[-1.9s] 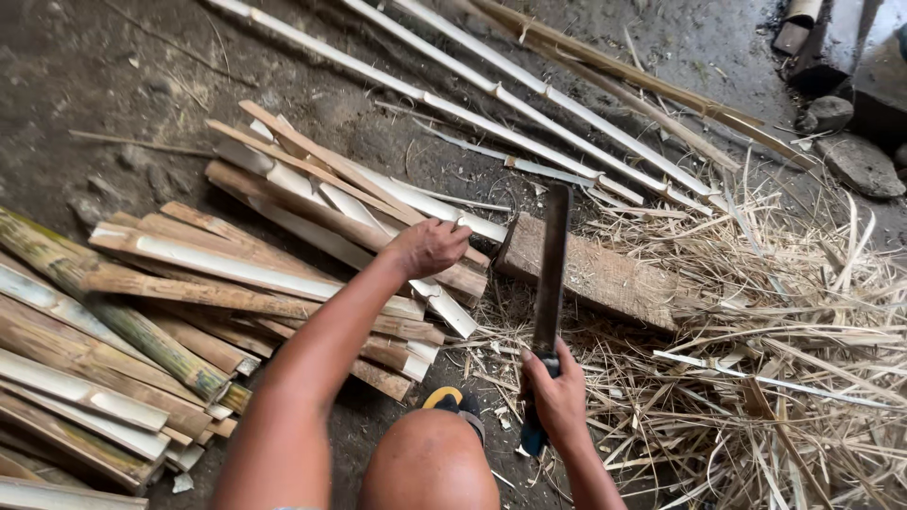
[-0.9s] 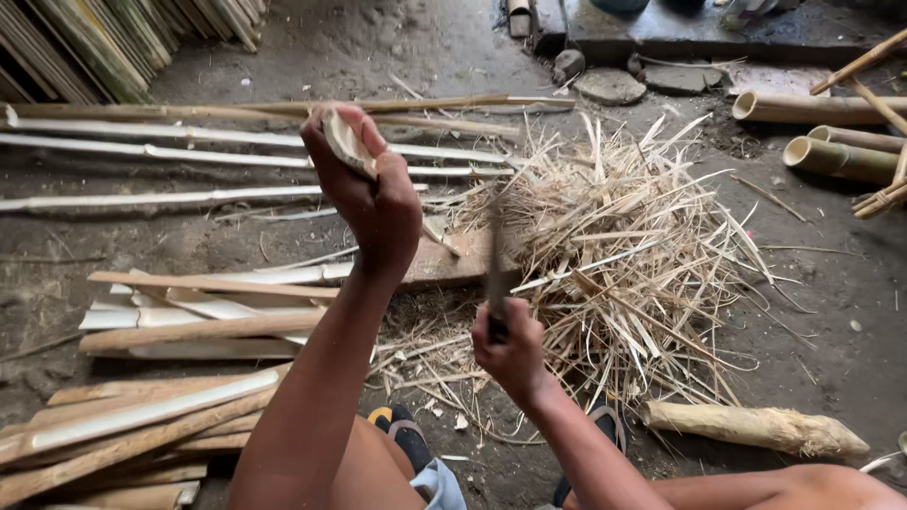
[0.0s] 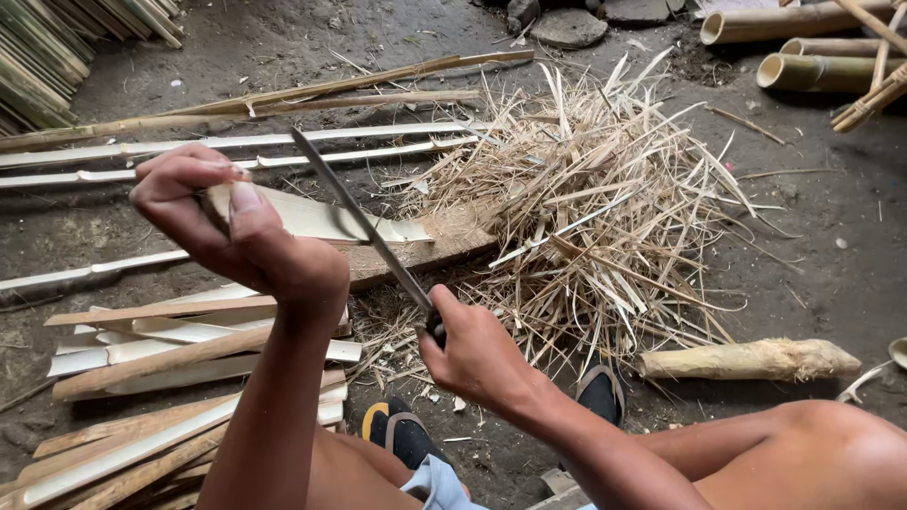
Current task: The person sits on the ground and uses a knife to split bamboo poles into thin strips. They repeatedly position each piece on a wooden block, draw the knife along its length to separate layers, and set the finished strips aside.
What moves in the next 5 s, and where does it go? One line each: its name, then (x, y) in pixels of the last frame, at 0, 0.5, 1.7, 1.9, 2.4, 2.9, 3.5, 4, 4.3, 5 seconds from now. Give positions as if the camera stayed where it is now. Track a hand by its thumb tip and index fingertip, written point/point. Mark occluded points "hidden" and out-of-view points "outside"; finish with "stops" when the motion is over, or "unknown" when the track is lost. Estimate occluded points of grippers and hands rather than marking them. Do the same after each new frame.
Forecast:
long knife with dark and blue handle: (383, 252) (366, 263) (451, 275) (460, 285) (392, 239) (411, 273) (394, 254) (403, 269) (450, 260) (407, 240)
tan bamboo slat with pale inner face: (312, 220) (316, 225) (300, 197) (330, 215) (361, 230) (350, 239) (301, 234) (276, 229) (285, 217) (334, 215)
left hand: (252, 195)/(222, 185) (254, 197)/(228, 184) (196, 164)/(177, 136) (251, 189)/(235, 167) (306, 243)/(286, 220) (282, 239)/(264, 220) (193, 225)/(173, 196) (123, 217)/(133, 180) (132, 194)/(162, 164) (201, 175)/(281, 221)
right hand: (429, 337)/(438, 332) (421, 333)/(429, 332) (470, 314)/(480, 302) (465, 315)/(470, 304) (432, 326)/(443, 319) (425, 304)/(430, 301) (418, 310)/(421, 306) (427, 296)/(428, 293) (460, 297)/(468, 285) (436, 321)/(428, 260)

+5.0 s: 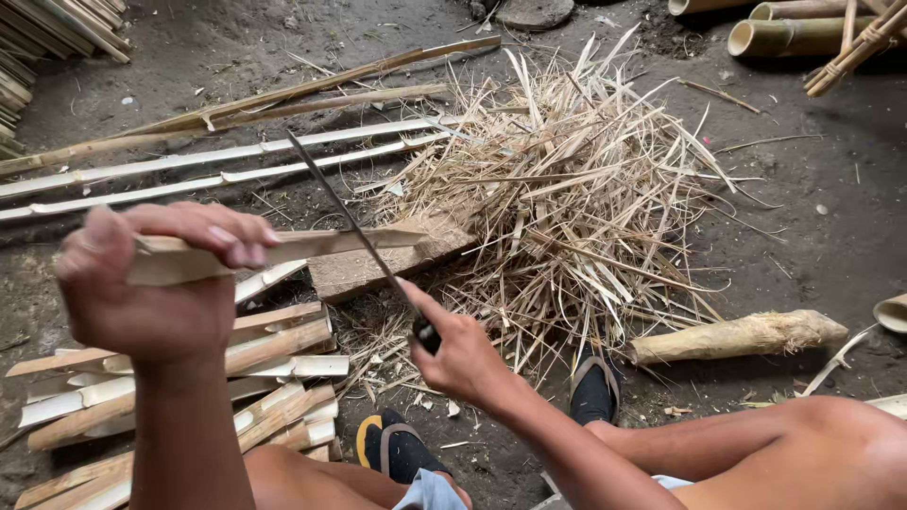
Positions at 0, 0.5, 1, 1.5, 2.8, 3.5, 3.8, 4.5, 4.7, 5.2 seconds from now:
long knife with dark and blue handle: (371, 252) (367, 268) (330, 275) (320, 265) (402, 269) (375, 266) (406, 275) (463, 286) (508, 274) (500, 287)
tan bamboo slat with pale inner face: (276, 246) (251, 246) (232, 258) (206, 256) (217, 235) (236, 242) (235, 228) (303, 245) (420, 354) (267, 166)
left hand: (104, 225)/(214, 261) (13, 243)/(154, 263) outside/(113, 279) outside/(70, 254) (131, 179)/(93, 225) (165, 175)/(129, 219) (159, 157)/(120, 193) (211, 192)/(291, 237) (415, 259)/(413, 265) (335, 178)/(333, 166)
right hand: (412, 335)/(396, 271) (408, 340)/(385, 279) (409, 328)/(373, 285) (394, 334)/(365, 282) (424, 313)/(411, 273) (421, 339)/(405, 289) (418, 319)/(412, 279) (470, 311)/(467, 289) (497, 298)/(500, 284) (497, 318)/(502, 287)

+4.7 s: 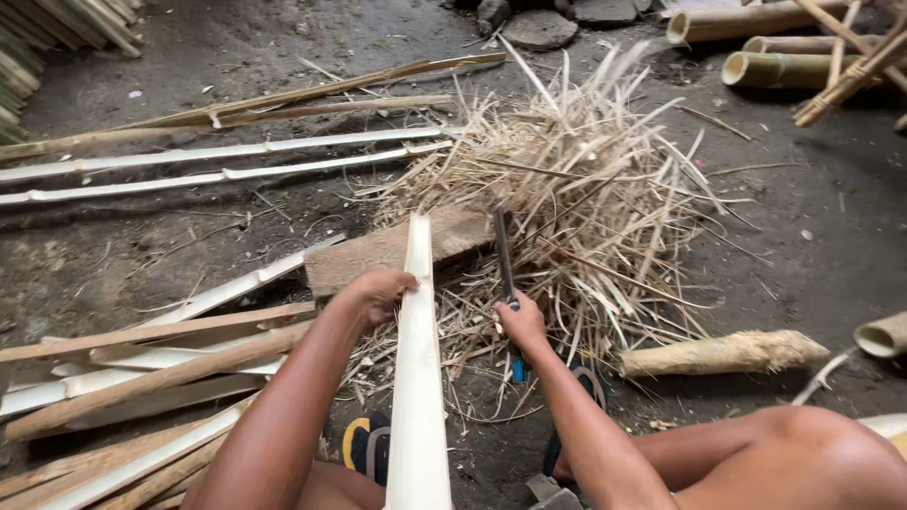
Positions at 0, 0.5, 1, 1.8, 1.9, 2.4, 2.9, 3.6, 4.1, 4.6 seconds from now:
long knife with dark and blue handle: (507, 283) (498, 295) (312, 274) (381, 277) (385, 277) (434, 273) (435, 278) (319, 271) (335, 268) (457, 295)
tan bamboo slat with pale inner face: (418, 354) (285, 159) (259, 227) (236, 231) (220, 236) (217, 232) (209, 234) (253, 248) (238, 247) (270, 220)
left hand: (419, 260)/(416, 266) (348, 176)/(348, 164) (153, 198)/(166, 189) (104, 209)/(135, 196) (59, 205)/(105, 194) (30, 195)/(92, 185) outside/(61, 191) (124, 220)/(173, 235) (64, 222)/(133, 248) (127, 199)/(195, 208)
right hand: (495, 305)/(499, 293) (494, 325)/(501, 296) (380, 358)/(358, 299) (404, 315)/(390, 272) (404, 313)/(395, 274) (444, 293)/(434, 268) (441, 305)/(443, 276) (366, 335)/(351, 279) (393, 323)/(376, 282) (459, 323)/(461, 292)

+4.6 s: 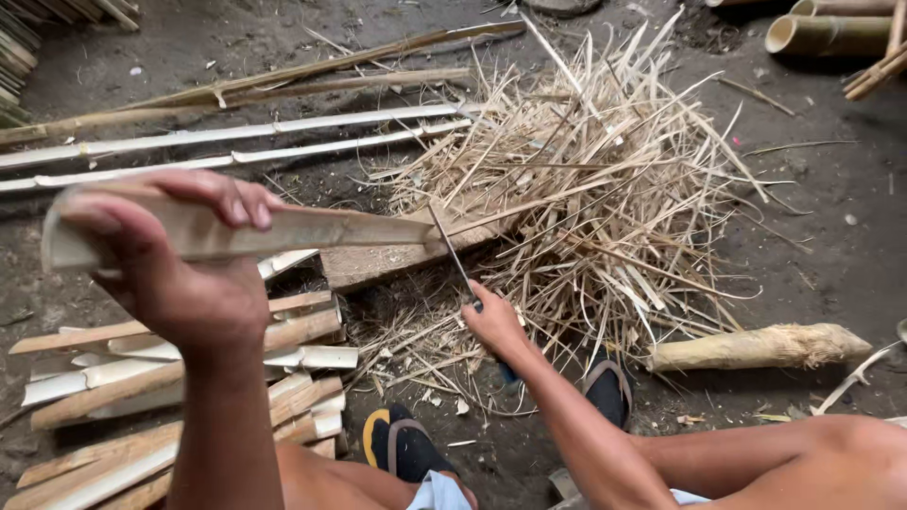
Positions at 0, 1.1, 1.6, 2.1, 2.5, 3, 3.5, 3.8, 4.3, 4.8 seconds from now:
long knife with dark and blue handle: (468, 283) (408, 282) (440, 277) (447, 271) (450, 273) (367, 257) (363, 256) (366, 260) (419, 275) (386, 240)
tan bamboo slat with pale inner face: (276, 229) (233, 246) (214, 245) (203, 243) (227, 231) (223, 201) (202, 199) (207, 203) (224, 204) (234, 190)
left hand: (111, 217)/(190, 218) (89, 191)/(143, 248) (17, 192)/(80, 203) outside/(86, 185) (69, 149)/(117, 152) (173, 138)/(119, 123) (146, 144)/(118, 160) (159, 145)/(97, 137) (184, 145)/(109, 138) (197, 137)/(88, 126)
right hand: (471, 313)/(472, 280) (430, 327)/(422, 284) (448, 306)/(444, 274) (449, 292)/(448, 261) (452, 292)/(454, 264) (405, 322)/(384, 270) (423, 337)/(402, 289) (426, 333)/(402, 284) (440, 326)/(433, 290) (430, 316)/(414, 268)

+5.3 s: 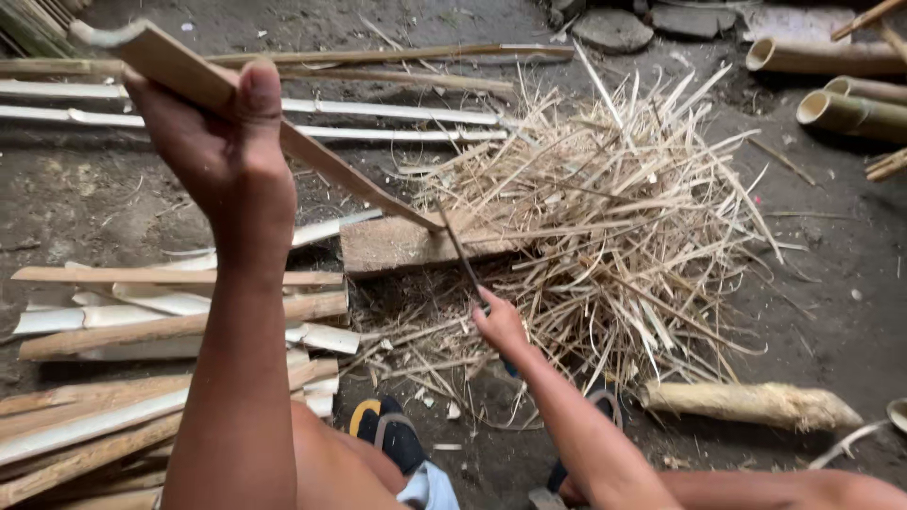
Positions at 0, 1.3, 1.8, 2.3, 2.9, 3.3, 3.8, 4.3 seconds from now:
long knife with dark and blue handle: (472, 280) (424, 291) (268, 374) (331, 316) (420, 303) (468, 285) (467, 269) (427, 240)
tan bamboo slat with pale inner face: (300, 146) (171, 196) (131, 415) (151, 379) stops
brown bamboo slat with pale inner face: (181, 326) (181, 326) (181, 326) (151, 335) (169, 94) (370, 171) (422, 233) (423, 244)
left hand: (251, 59)/(184, 39) (209, 216)/(198, 217) (134, 410)/(136, 421) (279, 318)/(278, 295) (172, 132)/(154, 121) (352, 110)/(348, 105) (364, 160)/(359, 146) (371, 222)/(353, 185)
right hand: (472, 306)/(473, 276) (429, 323)/(428, 305) (301, 403)/(296, 377) (338, 350)/(340, 327) (413, 340)/(415, 316) (467, 332)/(472, 301) (503, 358)/(496, 324) (472, 337)/(479, 336)

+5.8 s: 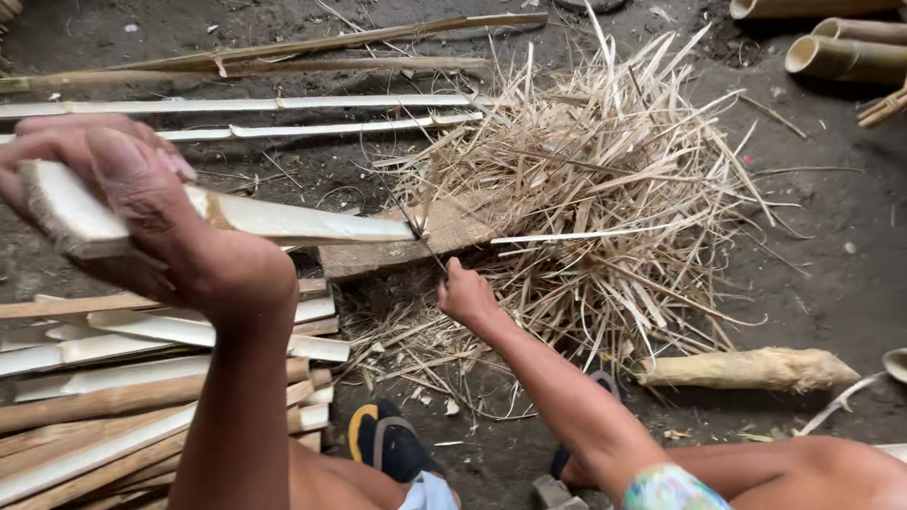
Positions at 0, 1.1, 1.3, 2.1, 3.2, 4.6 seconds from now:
long knife with dark and blue handle: (437, 259) (381, 239) (383, 282) (399, 261) (475, 283) (473, 253)
brown bamboo slat with pale inner face: (248, 217) (330, 265) (321, 261) (266, 264) (274, 217) (259, 220)
left hand: (126, 153)/(73, 129) (244, 268)/(265, 295) (229, 259)/(243, 283) (106, 236)/(135, 269) (71, 183)/(163, 213) (36, 163)/(124, 233)
right hand: (438, 285)/(449, 277) (414, 314)/(426, 309) (417, 330)/(426, 318) (417, 307)/(425, 292) (479, 320)/(482, 281) (475, 292)/(472, 254)

